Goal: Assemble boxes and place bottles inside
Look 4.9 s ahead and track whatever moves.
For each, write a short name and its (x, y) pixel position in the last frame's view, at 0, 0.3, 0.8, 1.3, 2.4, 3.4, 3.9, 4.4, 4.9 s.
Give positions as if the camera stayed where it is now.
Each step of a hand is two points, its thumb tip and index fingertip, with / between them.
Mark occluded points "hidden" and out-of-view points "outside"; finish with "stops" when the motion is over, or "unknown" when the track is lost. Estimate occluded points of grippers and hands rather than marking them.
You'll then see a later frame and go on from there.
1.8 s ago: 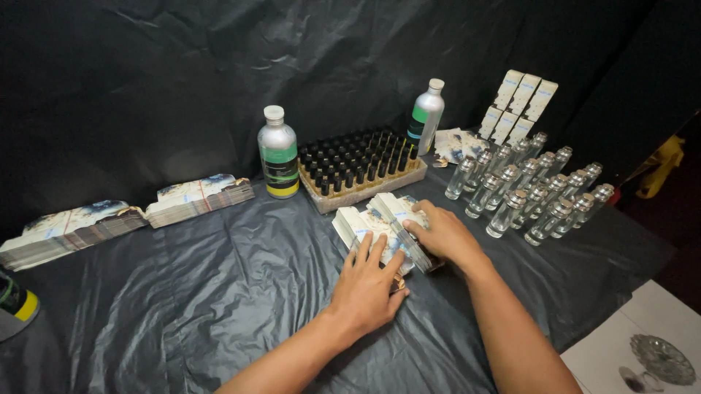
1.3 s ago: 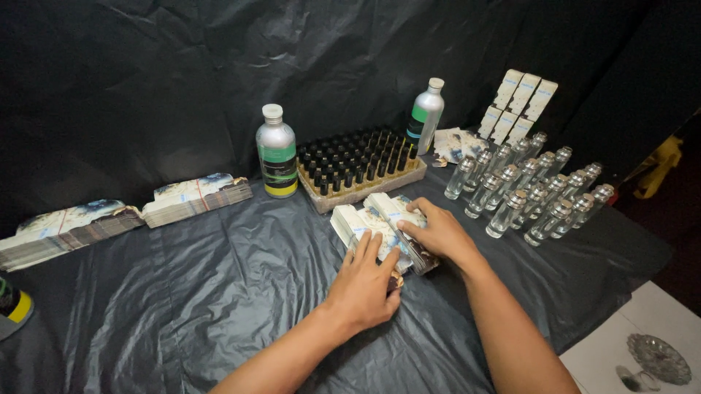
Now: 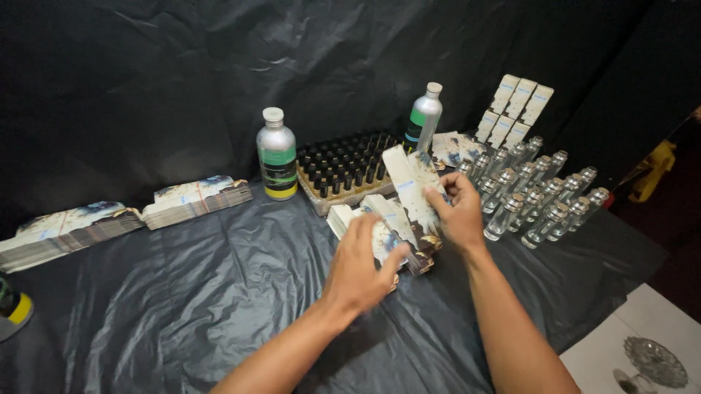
cream and blue printed carton: (418, 195) (360, 187) (213, 203) (213, 196) (231, 201) (233, 214) (219, 198) (227, 202) (242, 222)
left hand: (410, 249)/(381, 217) (385, 198)/(345, 170) (256, 212)/(248, 163) (259, 184)/(250, 180) (257, 192)/(251, 187) (255, 194)/(253, 193) (237, 191)/(216, 188) (268, 208)/(230, 179) (277, 224)/(264, 201)
right hand: (430, 188)/(438, 185) (363, 216)/(369, 200) (248, 223)/(230, 171) (257, 195)/(268, 147) (271, 184)/(275, 178) (278, 194)/(276, 185) (265, 207)/(255, 154) (277, 223)/(263, 171) (292, 150)/(277, 133)

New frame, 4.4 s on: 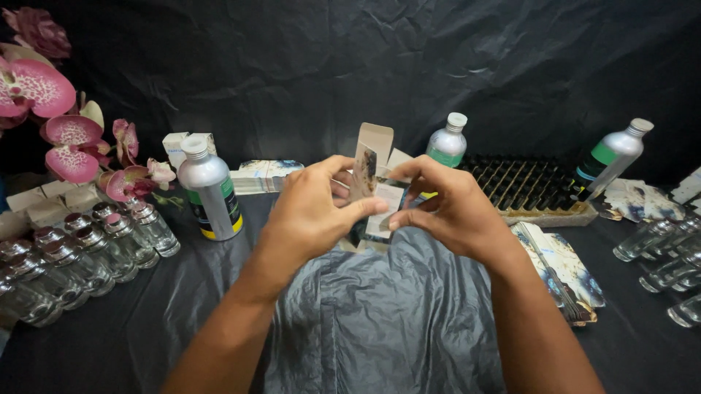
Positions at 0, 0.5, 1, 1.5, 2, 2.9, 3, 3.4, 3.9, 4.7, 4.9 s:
cream and blue printed carton: (375, 192) (379, 214) (385, 222) (389, 227) (392, 227) (394, 230) (393, 228) (394, 230) (392, 231) (385, 205) (392, 231)
left hand: (385, 206)/(358, 170) (389, 224)/(380, 197) (393, 242)/(383, 211) (398, 245)/(387, 214) (399, 249)/(387, 217) (400, 251)/(391, 219) (398, 248)/(389, 217) (398, 252)/(389, 220) (396, 250)/(389, 219) (391, 220)/(366, 141) (379, 267)/(383, 215)
right hand: (388, 223)/(390, 170) (425, 157)/(415, 137) (407, 161)/(399, 171) (397, 179)/(395, 171) (400, 181)/(397, 173) (395, 184)/(396, 178) (399, 186)/(395, 176) (397, 188)/(396, 178) (400, 201)/(395, 177) (387, 232)/(377, 192) (385, 262)/(382, 222)

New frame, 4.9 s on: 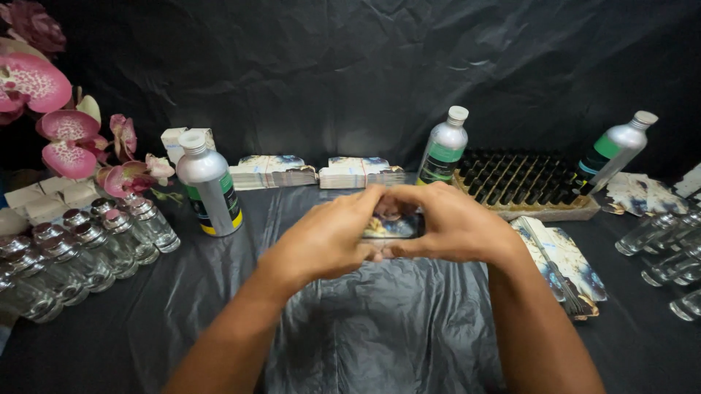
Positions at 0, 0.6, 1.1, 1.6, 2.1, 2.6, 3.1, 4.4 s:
left hand: (377, 261)/(381, 209) (394, 256)/(390, 208) (409, 247)/(406, 209) (410, 251)/(402, 207) (411, 250)/(403, 204) (413, 252)/(404, 207) (408, 255)/(403, 206) (405, 225)/(381, 159)
right hand: (384, 256)/(380, 216) (402, 168)/(398, 168) (401, 178)/(395, 170) (404, 180)/(394, 171) (403, 179)/(394, 171) (401, 178)/(395, 172) (398, 180)/(394, 174) (418, 168)/(412, 157)

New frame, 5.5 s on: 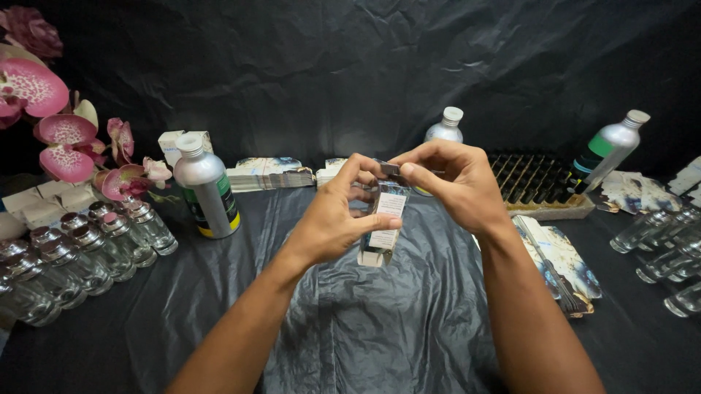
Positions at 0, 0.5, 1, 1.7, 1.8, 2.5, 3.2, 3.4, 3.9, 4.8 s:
cream and blue printed carton: (384, 217) (381, 219) (380, 220) (374, 193) (382, 196) (424, 213) (442, 227) (439, 229) (435, 232) (435, 236)
small perfume bottle with black cap: hidden hidden hidden hidden hidden hidden (481, 196) (480, 196) (490, 186) (447, 213)
left hand: (399, 223)/(384, 176) (396, 222)/(373, 173) (397, 223)/(382, 170) (370, 179)/(332, 156) (375, 199)/(342, 153) (426, 245)/(417, 208) (449, 248)/(434, 222) (445, 252)/(432, 224) (442, 249)/(429, 209) (443, 246)/(433, 217)
right hand: (398, 167)/(397, 159) (395, 176)/(395, 172) (395, 178)/(393, 176) (391, 210)/(392, 160) (403, 199)/(408, 143) (440, 154)/(443, 132) (483, 192)/(480, 184) (475, 198)/(472, 191) (498, 176)/(495, 168) (455, 204)/(453, 193)

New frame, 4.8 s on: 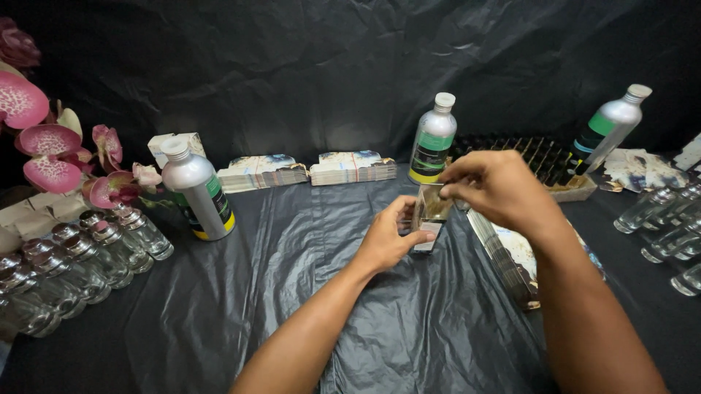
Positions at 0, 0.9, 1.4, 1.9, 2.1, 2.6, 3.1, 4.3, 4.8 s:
cream and blue printed carton: (428, 225) (426, 228) (426, 225) (426, 226) (427, 227) (425, 227) (424, 222) (383, 172) (387, 171)
left hand: (436, 235)/(425, 206) (433, 237)/(426, 205) (434, 234)/(415, 194) (431, 231)/(427, 206) (430, 228)/(428, 208) (429, 226)/(417, 209) (414, 213)/(418, 207) (380, 175)/(376, 149) (384, 173)/(381, 148)
right hand: (445, 192)/(442, 181) (424, 222)/(424, 223) (438, 213)/(448, 193) (436, 225)/(436, 207) (451, 196)/(449, 177) (436, 211)/(436, 207) (441, 222)/(429, 214) (406, 244)/(404, 239) (398, 254)/(398, 248)

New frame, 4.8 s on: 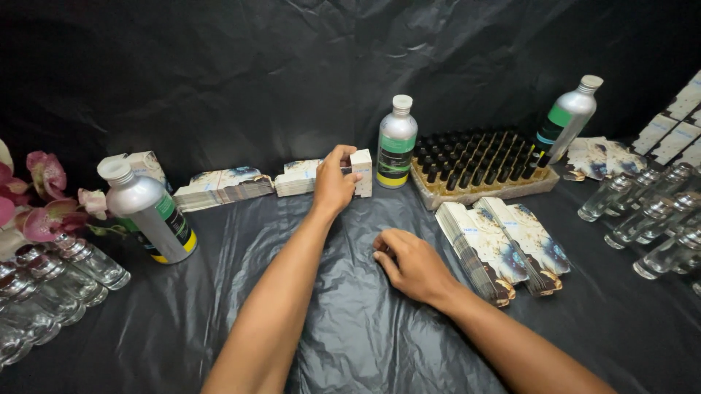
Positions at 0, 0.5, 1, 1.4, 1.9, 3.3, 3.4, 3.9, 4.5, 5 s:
cream and blue printed carton: (527, 238) (527, 238) (527, 238) (520, 228) (509, 225) (437, 197) (417, 192) (330, 188) (353, 188) (347, 189)
left hand: (361, 176)/(355, 150) (364, 181)/(353, 147) (403, 168)/(393, 170) (483, 227)/(485, 220) (490, 246)/(490, 234) (457, 207)/(430, 171) (429, 203)/(412, 165) (355, 183)/(344, 166) (354, 187)/(350, 186) (354, 179)/(344, 173)
right hand: (378, 256)/(377, 250) (377, 255)/(378, 251) (405, 207)/(407, 205) (509, 213)/(518, 207) (501, 232)/(526, 223) (424, 242)/(432, 164) (406, 232)/(406, 164) (344, 190)/(368, 144) (362, 184)/(375, 181) (365, 171)/(361, 168)

